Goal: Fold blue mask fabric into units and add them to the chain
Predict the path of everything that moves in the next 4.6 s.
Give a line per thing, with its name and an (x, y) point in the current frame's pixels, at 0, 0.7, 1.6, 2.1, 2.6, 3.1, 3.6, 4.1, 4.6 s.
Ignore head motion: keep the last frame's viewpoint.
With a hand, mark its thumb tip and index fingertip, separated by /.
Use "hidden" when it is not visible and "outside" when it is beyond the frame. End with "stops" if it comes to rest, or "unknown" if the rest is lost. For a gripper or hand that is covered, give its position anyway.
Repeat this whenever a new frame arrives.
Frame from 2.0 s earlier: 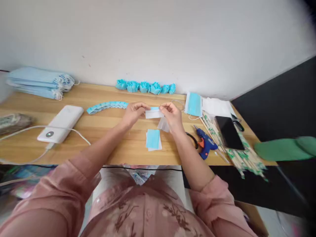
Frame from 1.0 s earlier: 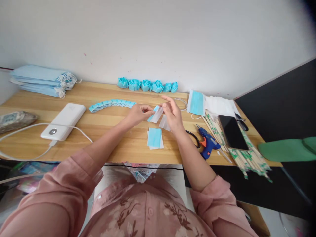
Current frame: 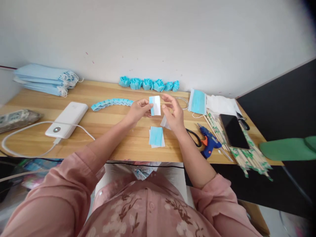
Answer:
right hand: (163, 106)/(162, 95) (157, 110)/(152, 109) (157, 112)/(150, 104) (156, 109)/(153, 109) (159, 107)/(159, 108) (160, 106)/(161, 107) (165, 102)/(164, 98) (155, 110)/(156, 97) (161, 105)/(162, 105)

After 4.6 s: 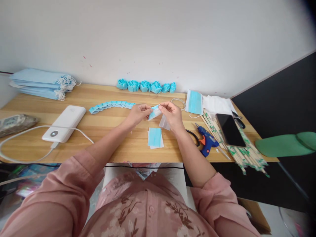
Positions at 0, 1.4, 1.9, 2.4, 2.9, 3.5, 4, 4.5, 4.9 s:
left hand: (156, 110)/(152, 113) (155, 110)/(152, 114) (154, 108)/(151, 114) (153, 108)/(150, 113) (151, 106)/(148, 110) (154, 106)/(150, 110) (155, 106)/(150, 111) (155, 108)/(151, 109) (153, 104)/(152, 109)
right hand: (158, 106)/(159, 106) (157, 108)/(156, 110) (157, 108)/(155, 107) (157, 108)/(157, 110) (156, 111)/(154, 110) (156, 112)/(152, 111) (157, 106)/(154, 107) (156, 108)/(158, 112) (158, 107)/(161, 113)

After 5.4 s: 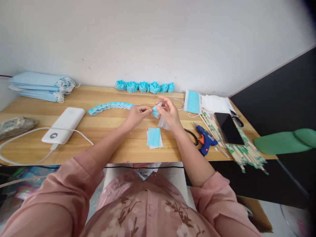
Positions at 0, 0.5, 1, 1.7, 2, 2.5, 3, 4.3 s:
blue and white mask fabric piece: (156, 111) (155, 108) (155, 106) (154, 107) (156, 109) (151, 104) (152, 103) (156, 105)
right hand: (156, 106)/(158, 98) (164, 100)/(162, 95) (154, 107)/(155, 109) (155, 107)/(156, 111) (151, 111)/(153, 111) (158, 103)/(156, 101) (160, 103)/(161, 98) (156, 105)/(157, 110)

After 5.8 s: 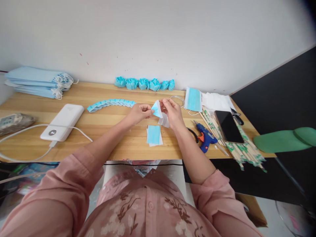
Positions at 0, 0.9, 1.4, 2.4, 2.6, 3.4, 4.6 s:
blue and white mask fabric piece: (157, 109) (155, 105) (156, 111) (150, 103) (150, 102) (155, 108) (160, 113)
left hand: (156, 111)/(150, 116) (154, 102)/(150, 110) (158, 112)/(151, 117) (148, 102)/(145, 108) (148, 102)/(145, 108) (156, 108)/(149, 113) (160, 114)/(153, 118)
right hand: (163, 98)/(160, 103) (155, 105)/(158, 110) (154, 104)/(157, 110) unknown

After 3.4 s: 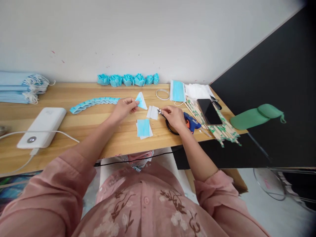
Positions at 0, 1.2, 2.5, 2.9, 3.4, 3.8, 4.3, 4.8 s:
blue and white mask fabric piece: (141, 101) (146, 106) (146, 113) (146, 113) (146, 115) (146, 116) (144, 113) (144, 114)
left hand: (141, 102)/(136, 107) (146, 107)/(140, 112) (148, 111)/(141, 114) (147, 112)/(142, 114) (148, 115)/(142, 117) (149, 115)/(143, 117) (147, 109)/(142, 113) (147, 110)/(140, 114)
right hand: (162, 111)/(160, 111) (145, 104)/(144, 102) (150, 107)/(147, 107) (148, 106)/(147, 106) (147, 111)/(146, 111) (147, 111)/(150, 113) (145, 110)/(147, 112) (144, 112)/(147, 115)

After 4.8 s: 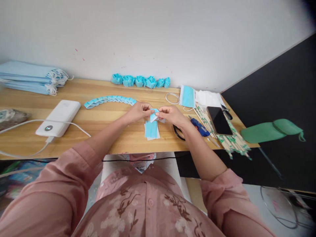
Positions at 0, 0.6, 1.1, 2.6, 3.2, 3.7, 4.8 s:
blue and white mask fabric piece: (154, 115) (159, 107) (160, 108) (157, 108) (155, 108) (156, 108) (155, 111)
left hand: (158, 112)/(150, 115) (153, 108)/(155, 107) (156, 111)/(156, 112) (157, 111)/(152, 110) (156, 113)/(149, 112) (159, 111)/(154, 111) (157, 114)/(154, 112)
right hand: (155, 114)/(157, 117) (160, 107)/(162, 111) (160, 108)/(163, 112) (159, 109)/(158, 113) (158, 109)/(157, 113) (157, 108)/(157, 114) (157, 108)/(159, 112)

